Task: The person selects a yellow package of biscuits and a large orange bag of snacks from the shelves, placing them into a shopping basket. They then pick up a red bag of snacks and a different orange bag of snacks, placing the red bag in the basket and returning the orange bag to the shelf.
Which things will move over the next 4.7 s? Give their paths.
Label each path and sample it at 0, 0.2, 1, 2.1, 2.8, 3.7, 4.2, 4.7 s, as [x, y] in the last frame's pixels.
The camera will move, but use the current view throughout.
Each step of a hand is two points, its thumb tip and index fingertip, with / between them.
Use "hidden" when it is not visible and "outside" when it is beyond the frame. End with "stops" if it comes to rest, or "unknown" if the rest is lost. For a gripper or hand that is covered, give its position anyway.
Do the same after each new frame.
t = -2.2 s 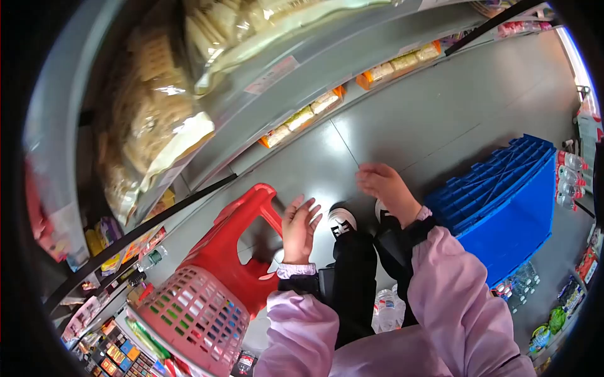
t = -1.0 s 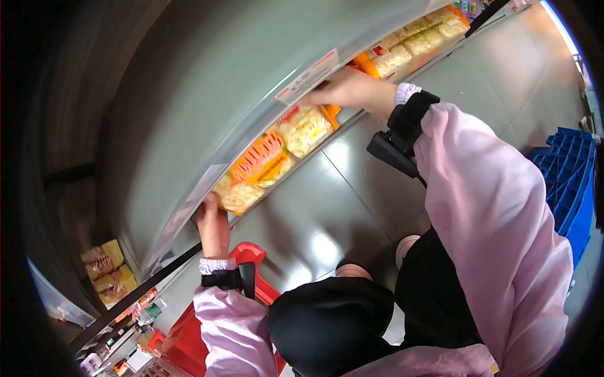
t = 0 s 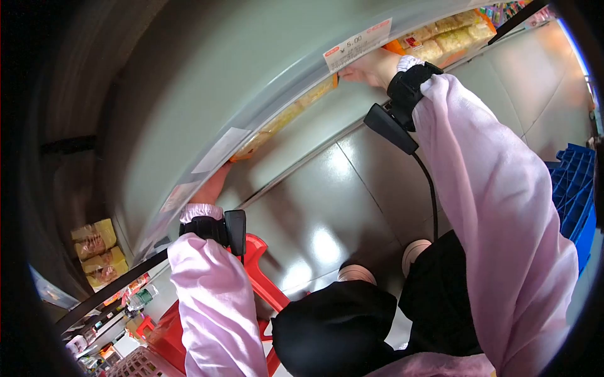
orange-edged sachima snack packs: [283, 117] [283, 118] [272, 164] [262, 182] [215, 249] hidden hidden hidden
left hand: [204, 149]/[209, 139] [194, 150]/[210, 138] [200, 185]/[222, 178] [224, 212]/[228, 192] [209, 263]/[217, 238] outside/[188, 345] unknown
right hand: [323, 55]/[318, 55] [321, 55]/[315, 55] [316, 106]/[337, 119] [322, 125]/[317, 109] [297, 192]/[296, 164] outside/[546, 260] unknown

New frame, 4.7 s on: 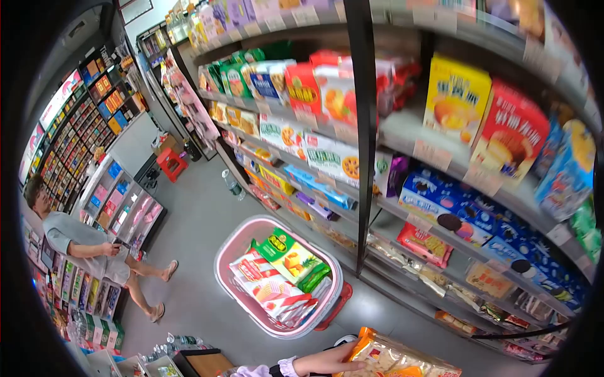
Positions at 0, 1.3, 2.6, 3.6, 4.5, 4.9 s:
orange-edged sachima snack packs: [401, 362] outside [132, 284] [148, 201] [202, 205] [220, 207]
right hand: outside/[440, 376] outside [132, 291]/[147, 280] [146, 210]/[164, 211] [200, 217]/[217, 218] [216, 222]/[234, 225]

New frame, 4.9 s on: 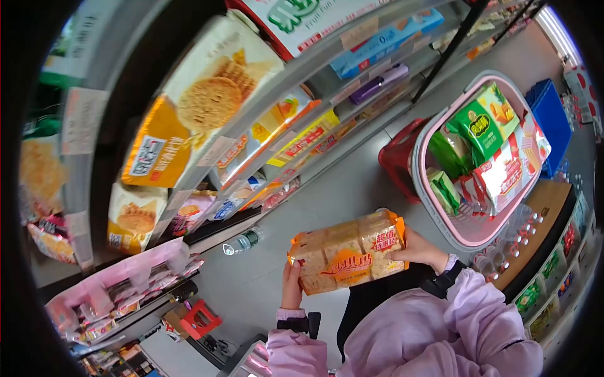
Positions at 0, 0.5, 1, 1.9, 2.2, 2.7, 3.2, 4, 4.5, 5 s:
orange-edged sachima snack packs: [348, 252] [339, 215] [335, 195] [328, 159] stops
left hand: [295, 262]/[299, 252] [303, 220]/[305, 214] [303, 201]/[308, 196] [304, 172]/[298, 166] [302, 173]/[296, 167] [292, 166]/[291, 162] stops
right hand: [389, 256]/[387, 225] [365, 215]/[365, 196] [354, 192]/[356, 179] [340, 154]/[343, 136] [340, 153]/[340, 136] [336, 143]/[334, 135] unknown

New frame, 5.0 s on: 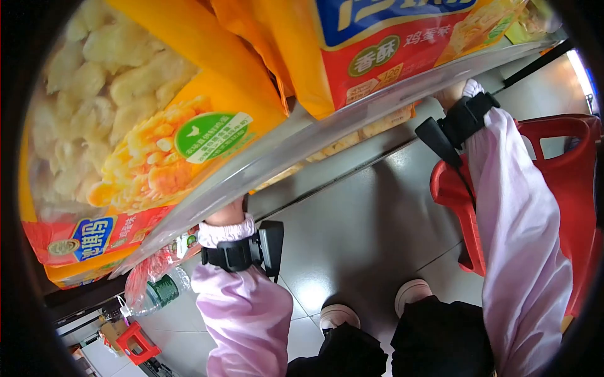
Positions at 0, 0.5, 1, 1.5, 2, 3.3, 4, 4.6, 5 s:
orange-edged sachima snack packs: [335, 146] [341, 169] [332, 161] [328, 158] [321, 163] [324, 160] [335, 157] stops
left hand: [213, 170]/[218, 154] [278, 235]/[231, 186] [265, 224]/[225, 176] [234, 182]/[226, 162] [221, 197]/[231, 174] [239, 215]/[233, 181] [241, 226]/[232, 195] [312, 346]/[316, 332] outside
right hand: [396, 57]/[385, 55] [455, 96]/[424, 87] [428, 92]/[406, 88] [403, 93]/[384, 84] [402, 152]/[401, 122] [404, 157]/[409, 115] [416, 166]/[422, 119] [412, 329]/[406, 313] outside

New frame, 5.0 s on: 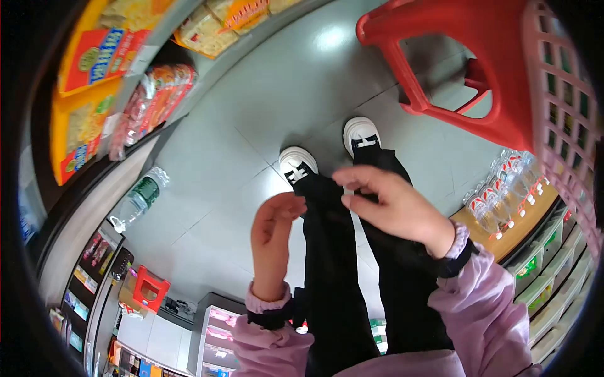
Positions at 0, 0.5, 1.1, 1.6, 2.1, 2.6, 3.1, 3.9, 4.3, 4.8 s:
left hand: [285, 211]/[290, 194] outside/[371, 361] unknown
right hand: [345, 202]/[340, 177] outside unknown

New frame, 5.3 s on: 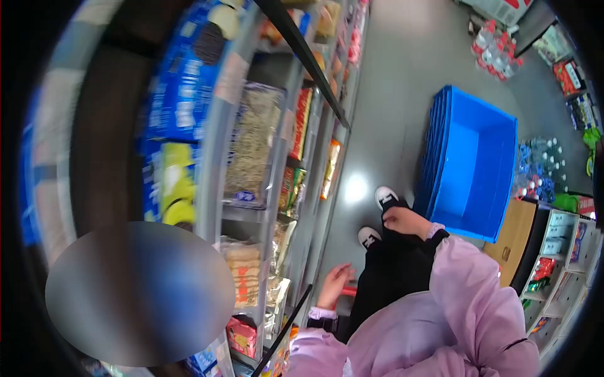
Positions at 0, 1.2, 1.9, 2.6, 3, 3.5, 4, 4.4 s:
orange-edged sachima snack packs: [330, 170] [328, 169] [321, 169] [320, 171] [319, 171] [316, 172] [322, 177] [333, 177]
left hand: [346, 271]/[349, 265] [332, 191]/[320, 192] [305, 187]/[304, 186] [303, 188]/[302, 186] [303, 189]/[300, 187] [303, 196]/[301, 194] [305, 200]/[305, 196] [321, 205]/[324, 203]
right hand: [386, 226]/[385, 220] [343, 158]/[341, 145] [325, 148]/[328, 139] [318, 145]/[319, 141] [316, 145]/[321, 135] [328, 153]/[330, 146] [328, 161]/[325, 158] [339, 162]/[339, 157]

